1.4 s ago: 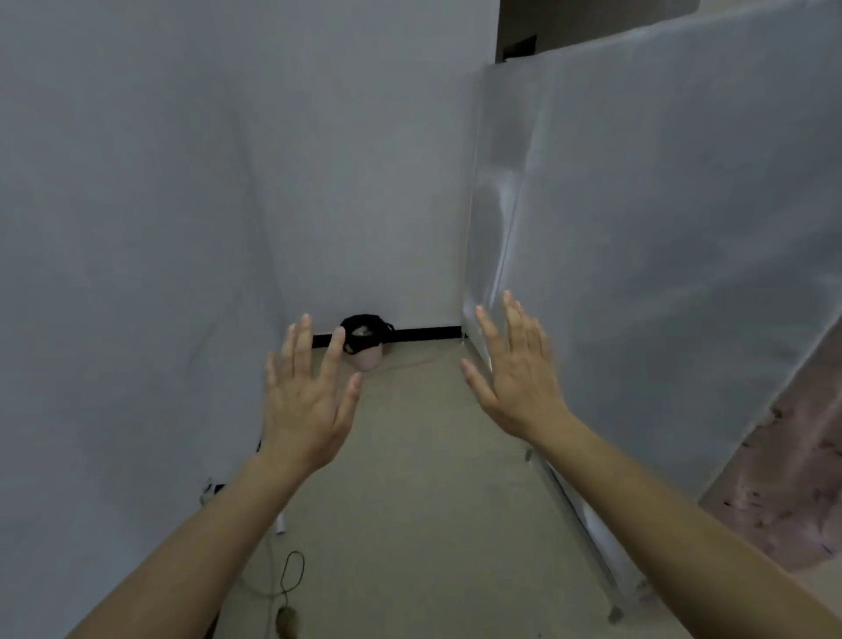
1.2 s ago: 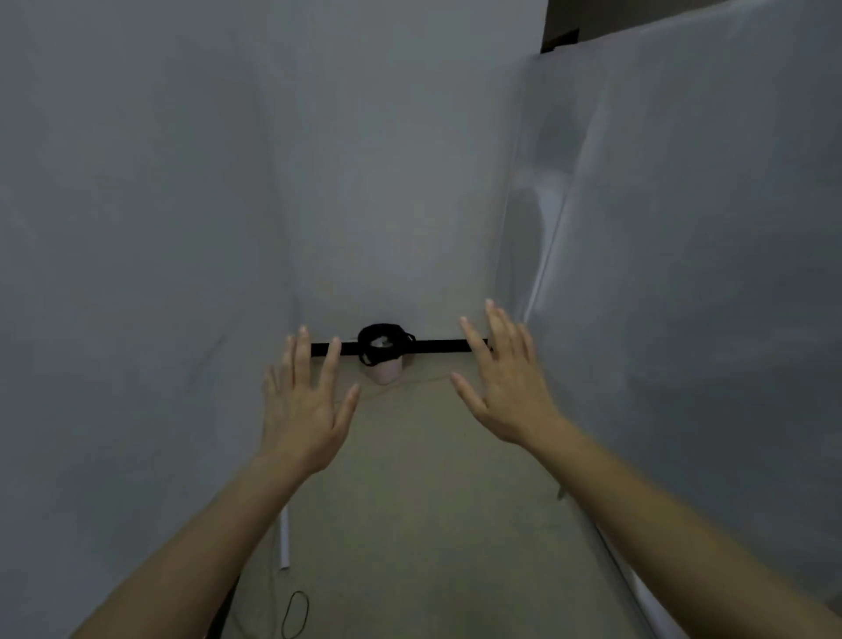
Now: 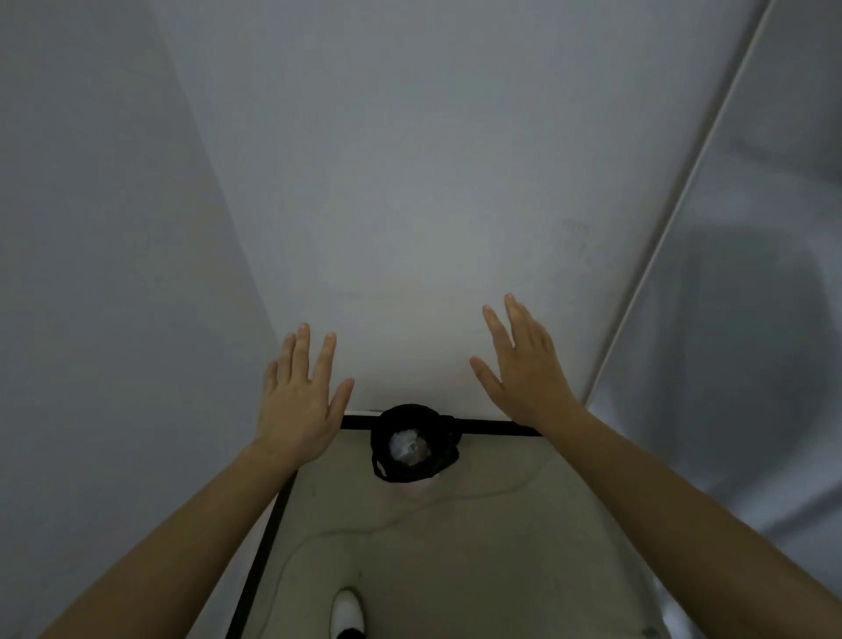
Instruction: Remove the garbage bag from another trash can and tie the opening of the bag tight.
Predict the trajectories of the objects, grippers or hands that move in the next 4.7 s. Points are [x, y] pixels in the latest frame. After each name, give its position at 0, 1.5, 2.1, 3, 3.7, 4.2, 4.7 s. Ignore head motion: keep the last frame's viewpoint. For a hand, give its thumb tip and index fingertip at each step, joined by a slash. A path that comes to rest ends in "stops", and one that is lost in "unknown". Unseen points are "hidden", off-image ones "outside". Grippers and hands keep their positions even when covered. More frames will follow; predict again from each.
black garbage bag: [413, 443] [413, 443] [410, 442] [407, 441] [403, 414] [410, 429] [411, 426]
left hand: [349, 380]/[327, 338] [367, 431]/[358, 432] [370, 439]/[374, 443] [402, 404]/[406, 407] [376, 382]/[377, 383] [382, 439]/[372, 431] [392, 445]/[385, 416]
right hand: [476, 360]/[490, 314] [444, 424]/[458, 412] [450, 428]/[448, 428] [432, 432]/[431, 435] [441, 386]/[441, 386] [434, 414]/[444, 403] [412, 425]/[417, 416]

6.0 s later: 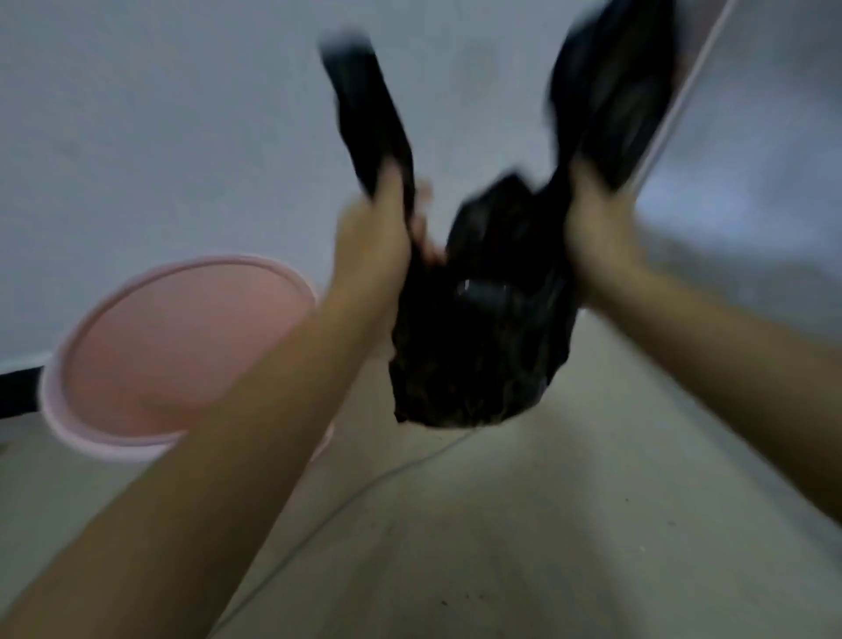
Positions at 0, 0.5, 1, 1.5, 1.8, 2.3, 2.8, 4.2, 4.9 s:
black garbage bag: [483, 316] [489, 391] [481, 384] [479, 407] [470, 409] [466, 417] [469, 429] [469, 411] [472, 406]
left hand: [389, 162]/[424, 201] [420, 309]/[417, 325] [387, 311]/[403, 327] [465, 327]/[452, 318] [401, 310]/[399, 321] [440, 362]/[428, 341] [461, 335]/[471, 352] [415, 331]/[423, 350] [439, 356]/[442, 341]
right hand: [585, 183]/[581, 185] [536, 323]/[540, 341] [579, 239]/[546, 258] [473, 344]/[477, 359] [503, 359]/[506, 370] [500, 336]/[498, 341] [493, 393]/[502, 385] [512, 374]/[510, 388] [504, 332]/[495, 335]

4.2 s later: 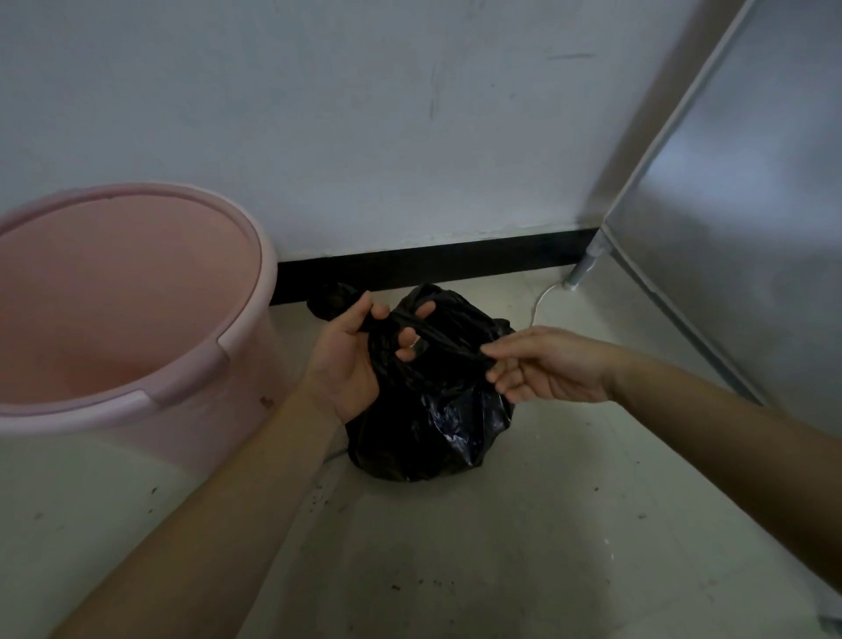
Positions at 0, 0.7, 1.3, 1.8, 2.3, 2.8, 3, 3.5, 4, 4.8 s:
black garbage bag: [429, 393] [435, 385] [445, 387] [436, 375] [449, 365] [443, 369] [441, 377] [434, 387] [432, 396] [451, 395]
left hand: [374, 295]/[381, 318] [402, 326]/[406, 308] [450, 330]/[423, 314] [360, 289]/[379, 303] [392, 294]/[409, 309] [389, 307]/[411, 324] [423, 329]/[428, 334] [368, 292]/[387, 339] [432, 364]/[444, 354] [424, 318]/[421, 362]
right hand: [483, 354]/[479, 369] [480, 304]/[469, 306] [469, 309]/[463, 307] [467, 314]/[455, 319] [505, 263]/[499, 286] [501, 260]/[500, 310] [470, 291]/[482, 331] [453, 362]/[463, 359] [463, 371]/[452, 355] [491, 268]/[482, 273]

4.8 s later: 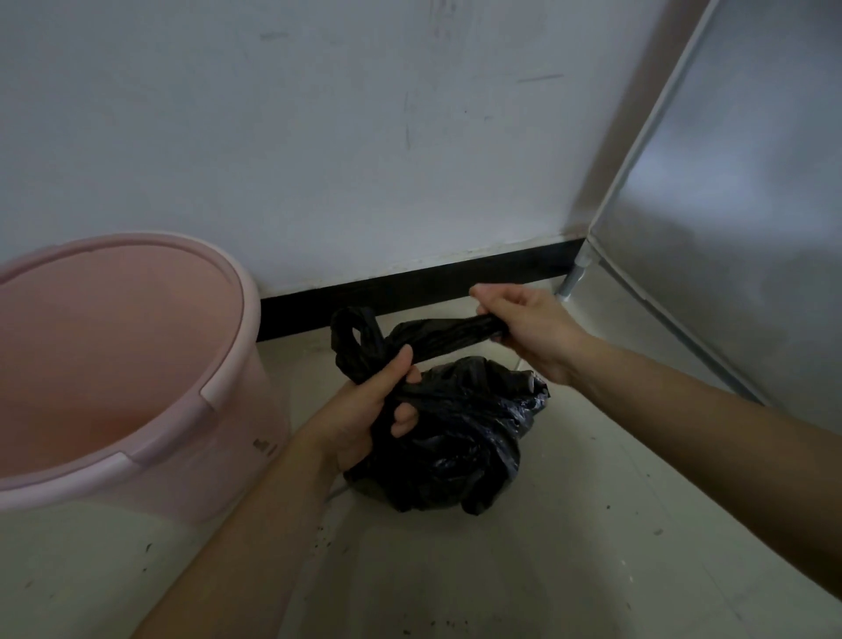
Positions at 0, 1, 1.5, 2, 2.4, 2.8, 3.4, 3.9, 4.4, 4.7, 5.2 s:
black garbage bag: [447, 426] [423, 423] [426, 429] [425, 426] [415, 423] [425, 425] [427, 440] [439, 452] [439, 452] [442, 436] [436, 415]
left hand: [414, 349]/[413, 395] [373, 329]/[395, 345] [413, 370]/[386, 378] [384, 333]/[413, 340] [404, 368]/[389, 362] [410, 372]/[404, 354] [370, 355]/[371, 347] [385, 358]/[384, 347] [386, 369]/[394, 347] [390, 347]/[399, 335] [368, 325]/[382, 322]
right hand: [478, 292]/[469, 297] [470, 416]/[454, 411] [504, 424]/[489, 421] [451, 371]/[443, 348] [452, 393]/[458, 385] [439, 381]/[431, 369] [422, 387]/[416, 413] [422, 394]/[402, 390] [429, 372]/[417, 382] [451, 314]/[450, 316] [460, 282]/[475, 297]

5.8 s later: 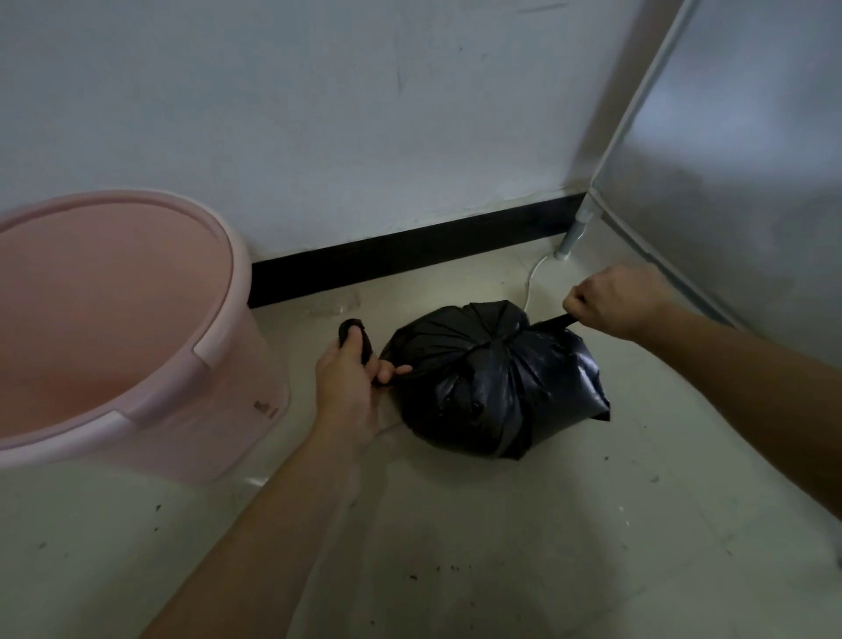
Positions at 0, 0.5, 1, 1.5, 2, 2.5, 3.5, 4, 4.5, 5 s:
black garbage bag: [489, 378] [480, 380] [495, 399] [452, 380] [443, 412] [447, 419] [432, 411] [435, 413] [432, 410] [404, 391]
left hand: [358, 329]/[370, 339] [388, 264]/[388, 262] [467, 388]/[390, 343] [408, 332]/[386, 313] [394, 354]/[406, 368] [380, 347]/[398, 357] [402, 346]/[408, 358] [393, 328]/[431, 351] [342, 316]/[364, 361] [392, 345]/[351, 344]
right hand: [570, 290]/[598, 308] [485, 262]/[478, 261] [502, 323]/[511, 333] [467, 311]/[455, 317] [461, 335]/[469, 352] [461, 359]/[474, 360] [417, 365]/[425, 365] [397, 275]/[389, 302] [457, 281]/[450, 291] [452, 350]/[419, 347]

